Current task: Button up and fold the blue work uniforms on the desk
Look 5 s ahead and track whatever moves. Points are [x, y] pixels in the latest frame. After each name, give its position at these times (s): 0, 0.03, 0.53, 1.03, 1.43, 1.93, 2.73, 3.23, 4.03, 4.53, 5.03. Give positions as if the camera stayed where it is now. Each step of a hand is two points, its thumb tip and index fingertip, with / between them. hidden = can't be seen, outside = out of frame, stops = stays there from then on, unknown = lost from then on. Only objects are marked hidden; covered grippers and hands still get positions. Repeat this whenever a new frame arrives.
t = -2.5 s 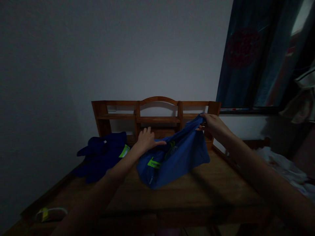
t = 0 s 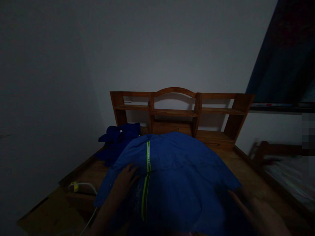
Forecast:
lighter blue NJPC work shirt with thin green stripe: [175, 180] [175, 180] [180, 181] [203, 179] [201, 170] [198, 170] [200, 174] stops
left hand: [138, 176]/[139, 168] [137, 175]/[138, 168] [129, 173]/[136, 168] [172, 168]/[172, 161] [176, 166]/[175, 165] [175, 164]/[177, 164] [174, 164]/[177, 164] [175, 164]/[176, 165] [175, 164]/[176, 164] [174, 164]/[177, 164] [174, 165]/[175, 166]
right hand: [238, 199]/[235, 191] [234, 192]/[233, 184] [231, 161]/[233, 160] [227, 158]/[226, 154] [179, 163]/[179, 164] stops

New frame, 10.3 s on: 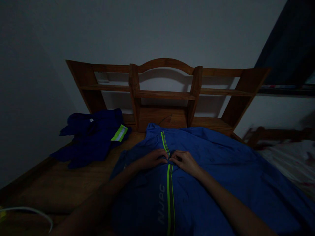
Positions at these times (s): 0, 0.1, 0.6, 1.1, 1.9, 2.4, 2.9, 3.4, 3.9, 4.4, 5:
lighter blue NJPC work shirt with thin green stripe: [198, 175] [198, 175] [198, 175] [198, 175] [198, 175] [198, 174] [182, 176] [181, 170] [181, 171] stops
left hand: [168, 162]/[170, 161] [168, 162]/[169, 161] [168, 163]/[170, 160] [167, 161]/[169, 160] [168, 159]/[167, 160] [165, 150]/[165, 151] unknown
right hand: [171, 160]/[173, 161] [172, 160]/[172, 161] [171, 159]/[172, 160] [172, 157]/[172, 159] [171, 161]/[172, 160] [172, 159]/[171, 153] [178, 163]/[174, 158] [182, 151]/[179, 151] stops

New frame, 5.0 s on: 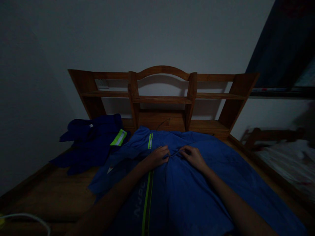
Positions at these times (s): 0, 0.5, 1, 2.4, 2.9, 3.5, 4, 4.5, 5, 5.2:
left hand: [169, 158]/[171, 157] [169, 159]/[173, 159] [169, 159]/[174, 159] [170, 158]/[173, 154] [155, 144]/[156, 143] [177, 155]/[179, 153] [176, 154]/[178, 154] [175, 154]/[177, 153] [174, 152]/[177, 150] [174, 152]/[176, 150]
right hand: [182, 152]/[179, 151] [181, 152]/[179, 152] [181, 153]/[179, 152] [181, 152]/[180, 152] [187, 158]/[185, 154] [183, 153]/[180, 153] stops

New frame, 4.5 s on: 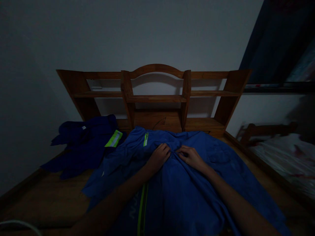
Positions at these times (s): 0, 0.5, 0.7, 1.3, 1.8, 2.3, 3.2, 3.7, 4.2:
left hand: [170, 153]/[173, 152] [170, 151]/[172, 149] [170, 151]/[172, 149] [170, 152]/[172, 151] [170, 154]/[174, 152] [171, 156]/[174, 156] [172, 157]/[177, 153] [172, 156]/[174, 156] [167, 149]/[166, 149]
right hand: [180, 154]/[174, 152] [180, 153]/[175, 151] [179, 154]/[174, 151] [178, 153]/[174, 151] [178, 156]/[174, 152] [179, 153]/[175, 151] [179, 154]/[181, 156] [178, 154]/[180, 156] [183, 158]/[178, 148]

